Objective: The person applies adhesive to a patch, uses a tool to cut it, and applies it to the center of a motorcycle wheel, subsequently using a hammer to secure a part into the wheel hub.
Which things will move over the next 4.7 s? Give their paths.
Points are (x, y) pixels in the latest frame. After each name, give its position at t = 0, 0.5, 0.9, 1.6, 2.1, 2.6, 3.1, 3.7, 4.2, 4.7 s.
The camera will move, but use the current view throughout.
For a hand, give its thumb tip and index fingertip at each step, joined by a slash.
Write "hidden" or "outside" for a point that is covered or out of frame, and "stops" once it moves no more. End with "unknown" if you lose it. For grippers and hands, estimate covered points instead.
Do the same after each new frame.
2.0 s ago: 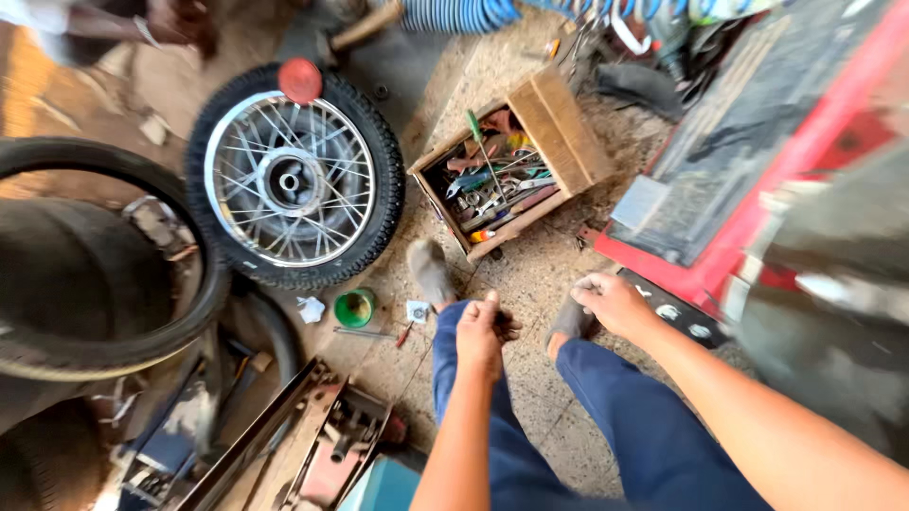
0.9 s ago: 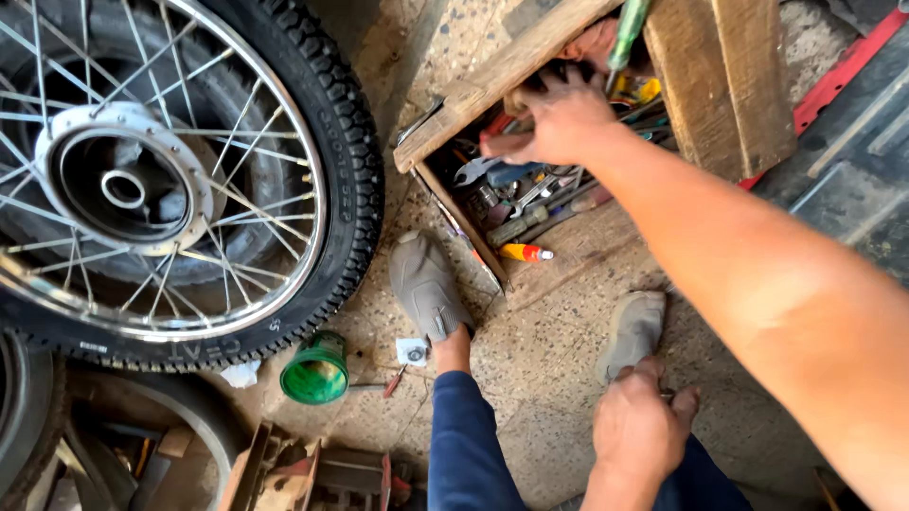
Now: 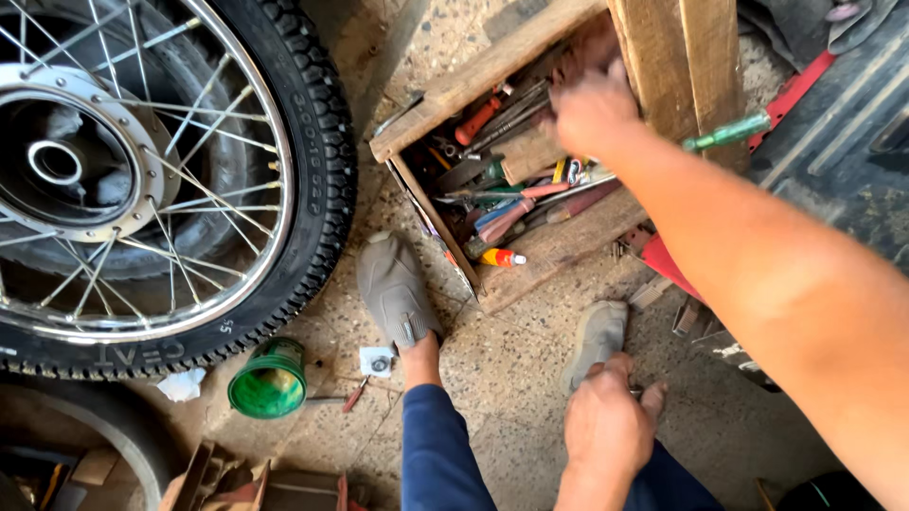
yellow and red adhesive tube: hidden (546, 82) (556, 151) (581, 319) (580, 326) (597, 354) (544, 399) (193, 339) (228, 459) outside
small wheel bearing: hidden (579, 354) (579, 359) (548, 351) hidden hidden hidden hidden outside outside
reddish-brown rag: (589, 60) (607, 110) (607, 110) (607, 110) (607, 110) (607, 110) (607, 110) hidden hidden hidden
left hand: (663, 390)/(628, 367) (598, 357)/(590, 338) (602, 348)/(589, 343) (587, 332)/(583, 322) (571, 337)/(582, 336) (605, 383)/(592, 386) (519, 426)/(513, 418) (124, 409)/(183, 384) (189, 503)/(225, 480) outside
right hand: (548, 127)/(552, 75) (536, 101)/(547, 97) (532, 80)/(551, 59) (603, 323)/(594, 303) (604, 320)/(598, 309) (628, 353)/(620, 338) (597, 390)/(587, 357) (234, 296)/(236, 276) (231, 415)/(247, 396) (195, 505)/(189, 495)

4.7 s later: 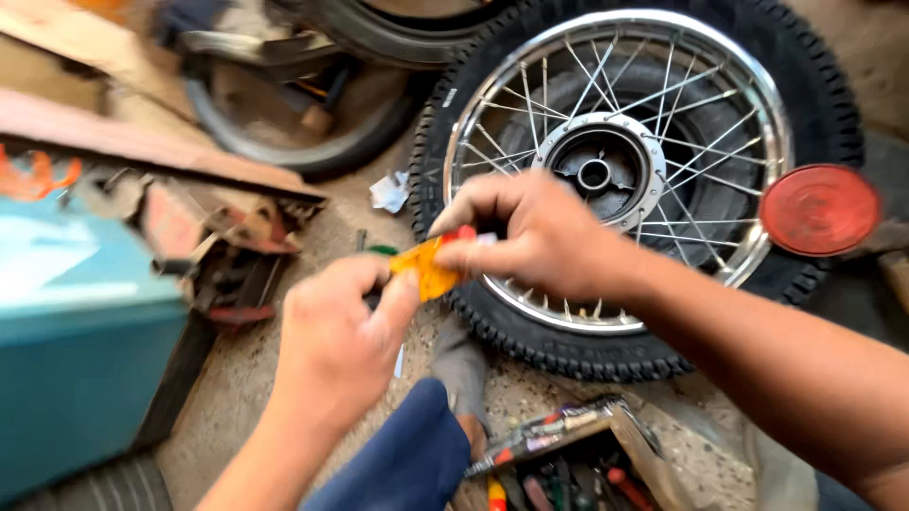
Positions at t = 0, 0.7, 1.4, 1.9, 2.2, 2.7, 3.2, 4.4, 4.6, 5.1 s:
yellow and red adhesive tube: (429, 265) outside outside outside outside outside outside outside outside (487, 246)
left hand: (404, 276)/(391, 291) outside outside outside outside outside outside outside outside (483, 271)/(494, 276)
right hand: (449, 260)/(440, 246) outside outside outside outside outside outside (681, 383)/(699, 265) (675, 325)/(659, 241) (530, 374)/(532, 330)

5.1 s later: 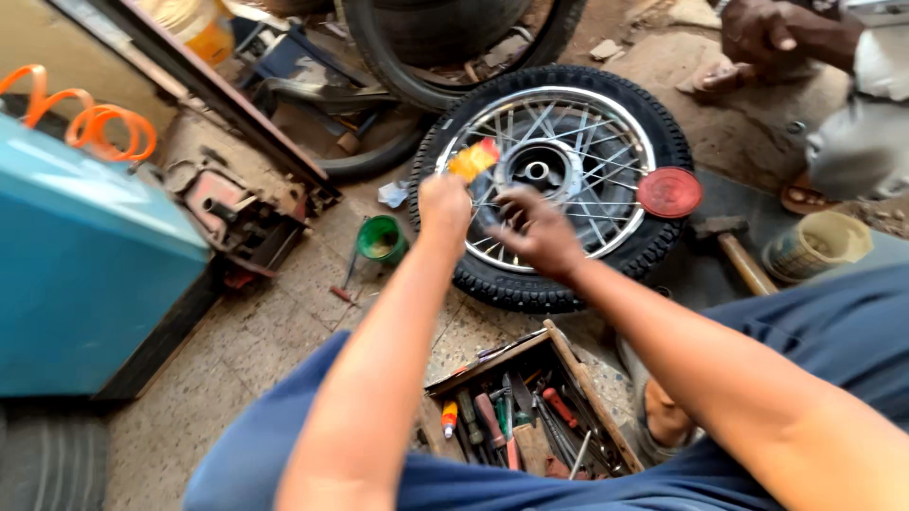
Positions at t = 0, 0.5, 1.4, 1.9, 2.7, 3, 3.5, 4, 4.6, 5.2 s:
yellow and red adhesive tube: (473, 160) (473, 223) (445, 256) (443, 255) (388, 334) (411, 327) (422, 349) (429, 361) (427, 356) (405, 362)
small wheel bearing: hidden (487, 260) (545, 186) (539, 172) (469, 350) hidden hidden hidden hidden hidden
left hand: (466, 181)/(473, 187) (467, 243)/(472, 243) (439, 275)/(445, 276) (438, 274)/(443, 275) (367, 350)/(379, 353) (395, 341)/(400, 355) (406, 365)/(411, 374) (406, 368)/(409, 370) (411, 362)/(415, 360) (379, 355)/(387, 360)
right hand: (488, 232)/(495, 207) (475, 263)/(476, 248) (533, 190)/(540, 174) (524, 171)/(533, 171) (456, 337)/(470, 343) (421, 299)/(417, 310) (429, 348)/(428, 349) (437, 356)/(438, 356) (430, 353)/(435, 355) (404, 363)/(411, 368)

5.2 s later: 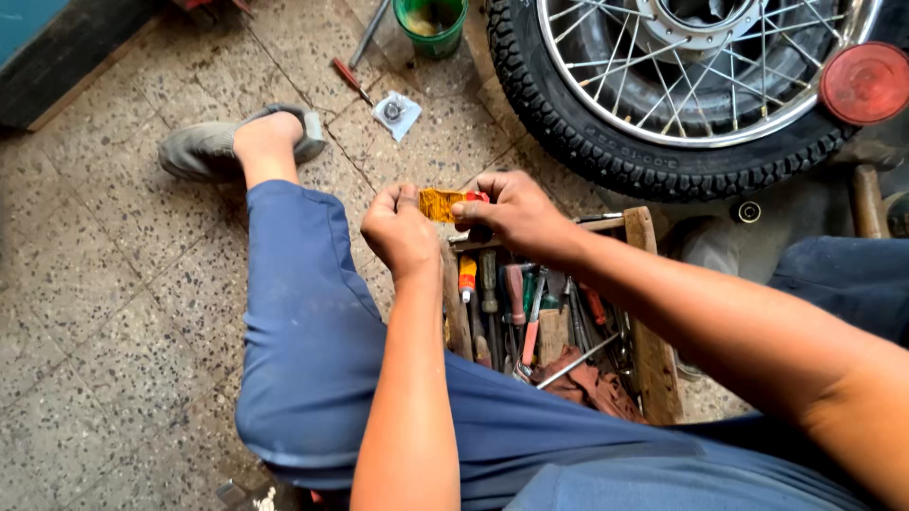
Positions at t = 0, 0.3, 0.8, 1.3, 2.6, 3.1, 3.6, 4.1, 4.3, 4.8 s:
yellow and red adhesive tube: (450, 206) (440, 182) (365, 156) (390, 155) (432, 156) stops
wooden-handled hammer: (868, 196) (868, 196) (868, 196) (868, 196) (444, 109) (429, 127) (437, 135) (432, 140) (432, 145) (421, 146)
left hand: (411, 184)/(420, 193) (446, 186)/(449, 184) (370, 161)/(368, 162) (397, 182)/(394, 168) (416, 177)/(412, 174) (420, 169)/(415, 175) (423, 168)/(416, 175) (421, 170)/(417, 175) (423, 168)/(419, 177) (425, 170)/(422, 171)
right hand: (456, 210)/(462, 217) (465, 183)/(466, 197) (538, 337)/(517, 325) outside (474, 138)/(477, 110) (464, 144)/(466, 124) (473, 144)/(472, 126) (472, 154)/(471, 136) (471, 154)/(470, 137) (462, 159)/(461, 144)

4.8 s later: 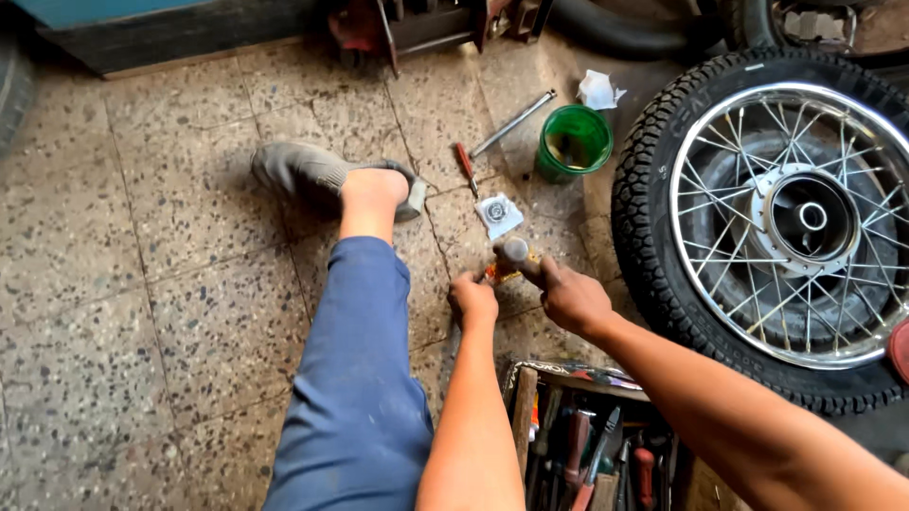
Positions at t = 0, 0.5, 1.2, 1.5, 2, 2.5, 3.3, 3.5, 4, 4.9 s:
yellow and red adhesive tube: (500, 270) (519, 257) (512, 264) (511, 264) (504, 266) (514, 258) (517, 270) (518, 271) (520, 265) (513, 271)
wooden-handled hammer: (535, 273) (536, 274) (558, 251) (569, 269) (550, 272) (574, 267) (554, 267) (550, 266) (554, 251) (554, 263)
left hand: (485, 279)/(480, 278) (487, 275)/(483, 273) (492, 275)/(485, 277) (492, 275)/(483, 284) (492, 273)/(482, 280) (495, 271)/(490, 265) (509, 288)/(503, 269) (511, 290)/(506, 278) (509, 289)/(505, 279) (509, 288)/(496, 278)
right hand: (545, 292)/(548, 277) (546, 293)/(547, 277) (565, 272)/(570, 256) (572, 287)/(578, 267) (561, 293)/(562, 280) (574, 297)/(582, 271) (564, 285)/(567, 271) (561, 286)/(564, 270) (564, 274)/(571, 259) (569, 289)/(572, 268)

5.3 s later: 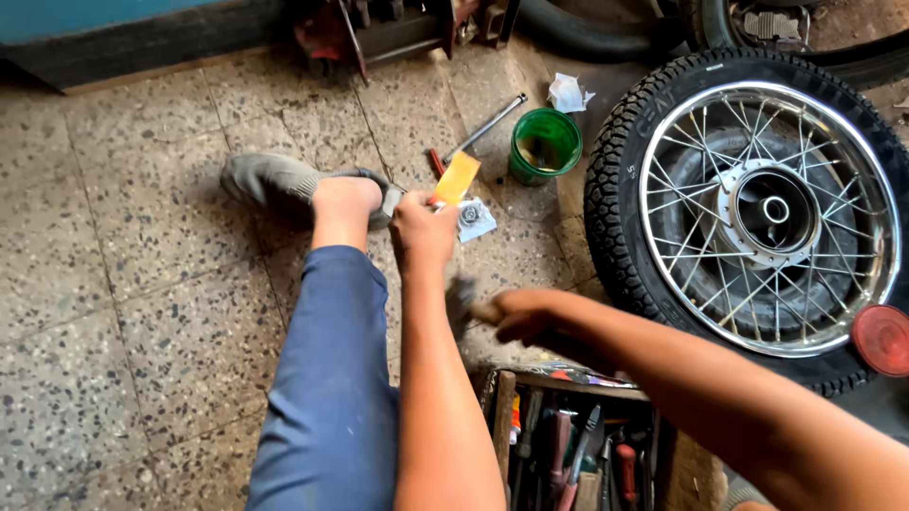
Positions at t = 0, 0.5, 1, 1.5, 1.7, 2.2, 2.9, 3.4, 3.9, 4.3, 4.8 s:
yellow and red adhesive tube: (456, 180) (480, 163) (496, 221) (523, 317) (523, 315) (512, 308) (475, 290) (523, 271) (486, 287) (415, 255) (519, 276)
wooden-handled hammer: (483, 312) (470, 367) stops
metal scissors: hidden hidden hidden hidden hidden hidden hidden (862, 280) (622, 412) (548, 362) (763, 278)
left hand: (449, 207)/(432, 203) (469, 193)/(464, 192) (576, 181)/(570, 174) (498, 346)/(500, 330) (491, 338)/(494, 326) (484, 327)/(485, 315) (457, 308)/(460, 297) (513, 300)/(518, 281) (528, 302)/(524, 291) (477, 274)/(469, 277) (523, 294)/(521, 288)
right hand: (501, 335)/(495, 326) (526, 349)/(514, 325) (640, 420)/(625, 401) (619, 500)/(602, 474) outside/(570, 482) outside outside/(548, 504) (840, 291)/(828, 282) (625, 446)/(599, 416) (566, 419)/(566, 376) (717, 311)/(712, 300)

